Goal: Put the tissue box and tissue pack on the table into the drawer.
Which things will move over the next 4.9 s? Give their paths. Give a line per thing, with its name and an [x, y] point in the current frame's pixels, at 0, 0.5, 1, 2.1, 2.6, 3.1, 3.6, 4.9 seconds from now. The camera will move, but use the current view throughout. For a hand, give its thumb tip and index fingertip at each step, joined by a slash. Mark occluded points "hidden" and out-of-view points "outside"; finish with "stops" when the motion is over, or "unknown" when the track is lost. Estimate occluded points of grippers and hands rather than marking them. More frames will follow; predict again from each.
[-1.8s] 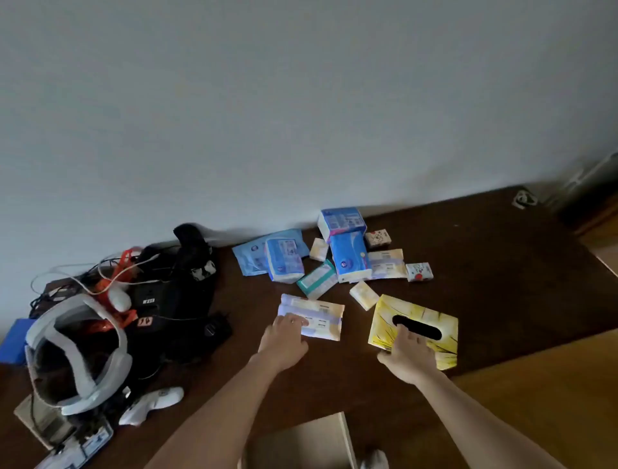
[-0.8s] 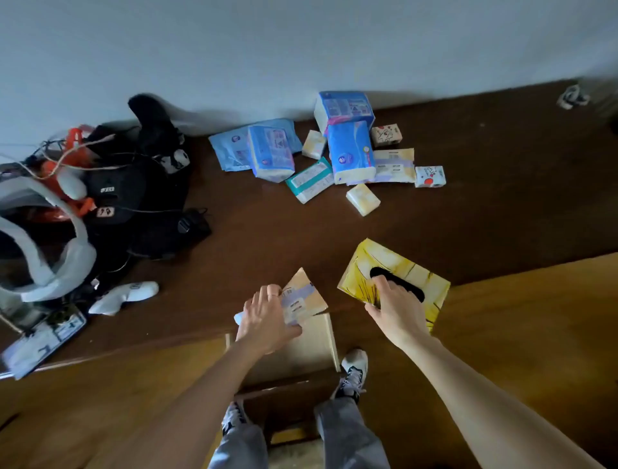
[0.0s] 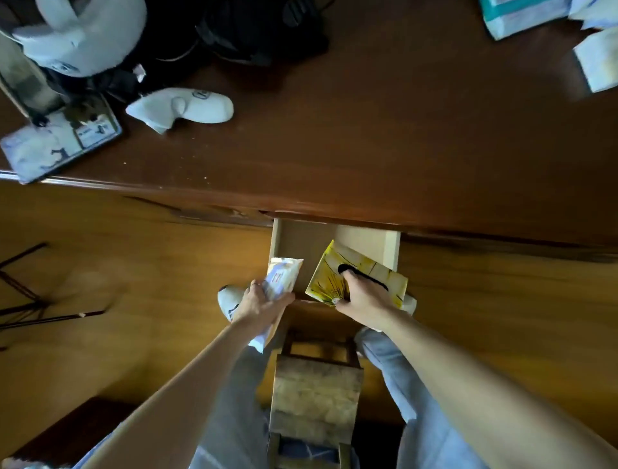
yellow tissue box: [357, 277] [333, 260] [326, 306] [296, 279] [294, 287] [301, 311] stops
beige and lilac wipes pack: [275, 293] [291, 249] [287, 263] [257, 258] [277, 262] [328, 268] [320, 269] hidden
left hand: [295, 295]/[269, 287] [302, 263]/[283, 239] [300, 277]/[281, 249] [268, 257]/[243, 250] [284, 262]/[273, 250] [299, 257]/[301, 255] [297, 281]/[297, 261] [382, 153]/[392, 147]
right hand: [336, 297]/[340, 272] [319, 265]/[321, 252] [337, 271]/[337, 255] [295, 270]/[319, 254] [292, 272]/[309, 261] [328, 265]/[332, 260] [326, 276]/[326, 273] [498, 187]/[495, 182]

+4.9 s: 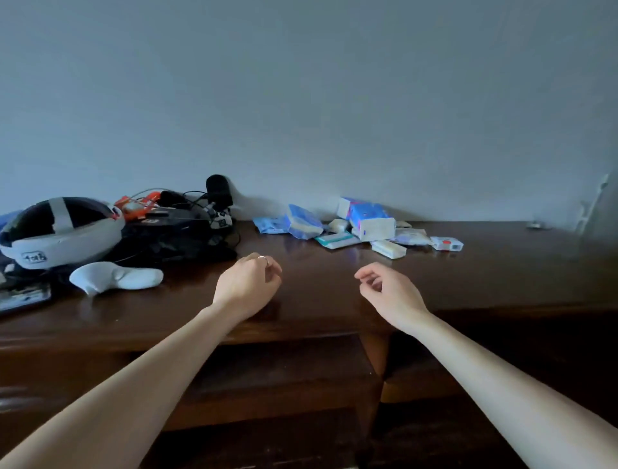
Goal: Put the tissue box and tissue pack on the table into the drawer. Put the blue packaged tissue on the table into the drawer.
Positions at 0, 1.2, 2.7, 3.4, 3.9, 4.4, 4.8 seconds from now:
teal and white wipes pack: [338, 240] [324, 249] outside outside stops
crumpled blue tissue pack: [303, 221] [293, 237] outside outside outside outside outside
left hand: [274, 275]/[281, 273] [295, 250]/[286, 250] outside outside outside outside outside
right hand: [362, 285]/[356, 280] [320, 253]/[325, 250] outside outside outside outside outside

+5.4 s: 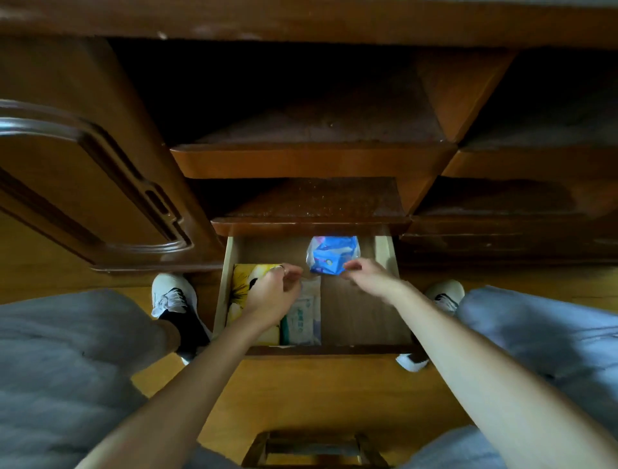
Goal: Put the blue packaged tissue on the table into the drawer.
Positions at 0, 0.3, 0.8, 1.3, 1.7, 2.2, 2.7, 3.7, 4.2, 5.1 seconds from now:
beige and lilac wipes pack: [308, 290] [308, 290] [308, 290] [308, 290] [308, 290] [308, 290] [308, 290] [308, 290] [308, 290] [300, 300]
large light blue wipes pack: hidden outside outside outside outside outside [320, 291] [276, 279] [276, 282] [251, 289]
blue tissue pack with pink flower: hidden outside outside outside outside outside [368, 254] [361, 323] [361, 324] [368, 323]
left hand: [302, 280]/[304, 270] [324, 153]/[334, 142] outside outside outside outside [281, 272]/[282, 271] [264, 272]/[262, 288] [267, 272]/[265, 288] [225, 289]/[228, 295]
right hand: [341, 271]/[342, 265] [386, 179]/[376, 174] outside outside outside outside [371, 284]/[399, 233] [372, 333]/[351, 301] [335, 318]/[352, 301] [292, 304]/[309, 301]

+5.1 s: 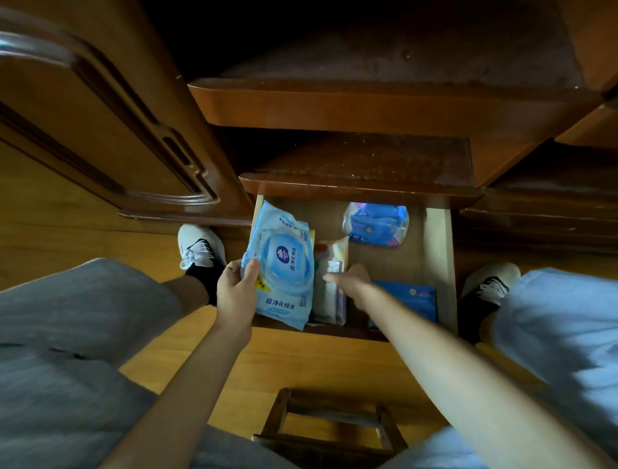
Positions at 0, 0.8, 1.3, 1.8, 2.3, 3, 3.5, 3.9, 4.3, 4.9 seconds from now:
beige and lilac wipes pack: [331, 271] [337, 261] [342, 260] [355, 301] [339, 251] [336, 261] stops
teal and white wipes pack: [330, 285] [348, 276] [347, 284] [355, 289] [338, 274] [334, 284] stops
crumpled blue tissue pack: [376, 224] [376, 224] [376, 224] [376, 224] [376, 224] [376, 224] [376, 224] [376, 224] [376, 224] [390, 218]
large light blue wipes pack: [282, 264] [320, 279] [343, 282] [358, 308] [343, 283] stops
left hand: [252, 260]/[255, 265] [313, 283]/[316, 271] [342, 275]/[331, 269] [309, 278]/[306, 264] [299, 287]/[304, 269] [302, 285]/[302, 266] [302, 288]/[302, 268] [308, 282]/[299, 267] [307, 279]/[300, 268] [308, 284]/[297, 264]
right hand: [323, 276]/[341, 272] [352, 252]/[345, 257] [345, 268]/[354, 253] [356, 285]/[357, 291] [341, 274]/[359, 261] [340, 278]/[348, 274] [323, 265]/[340, 229] [333, 269]/[346, 237] [341, 238]/[356, 221] [388, 234]/[389, 225]

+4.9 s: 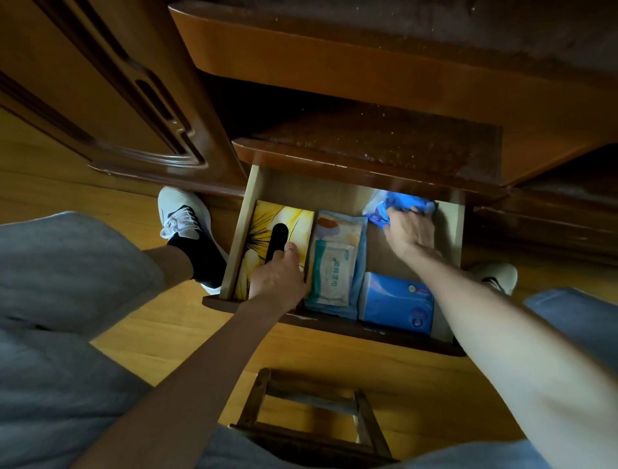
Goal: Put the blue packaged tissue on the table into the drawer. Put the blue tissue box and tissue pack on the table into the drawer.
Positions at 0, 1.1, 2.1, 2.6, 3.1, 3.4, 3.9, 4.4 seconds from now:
crumpled blue tissue pack: [399, 207] [401, 309] [407, 319] stops
left hand: [301, 271]/[291, 247] [300, 275]/[298, 267] [401, 225]/[419, 210] unknown
right hand: [393, 223]/[394, 213] [386, 309]/[393, 271] [488, 253]/[507, 200] unknown

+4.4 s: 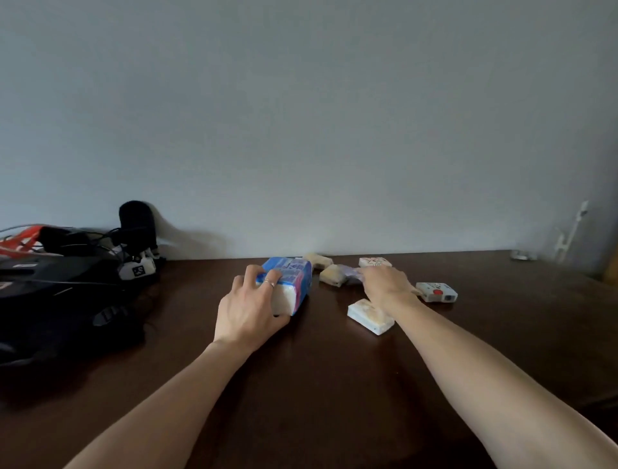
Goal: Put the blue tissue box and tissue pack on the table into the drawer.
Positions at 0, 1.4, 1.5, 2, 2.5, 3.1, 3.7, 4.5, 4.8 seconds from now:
blue tissue pack with pink flower: [285, 281] outside outside outside outside outside outside outside outside
beige and lilac wipes pack: [379, 280] outside outside outside outside outside outside outside outside
left hand: [286, 316]/[275, 274] outside outside outside outside outside outside outside outside
right hand: [370, 279]/[359, 271] outside outside outside outside outside outside outside outside

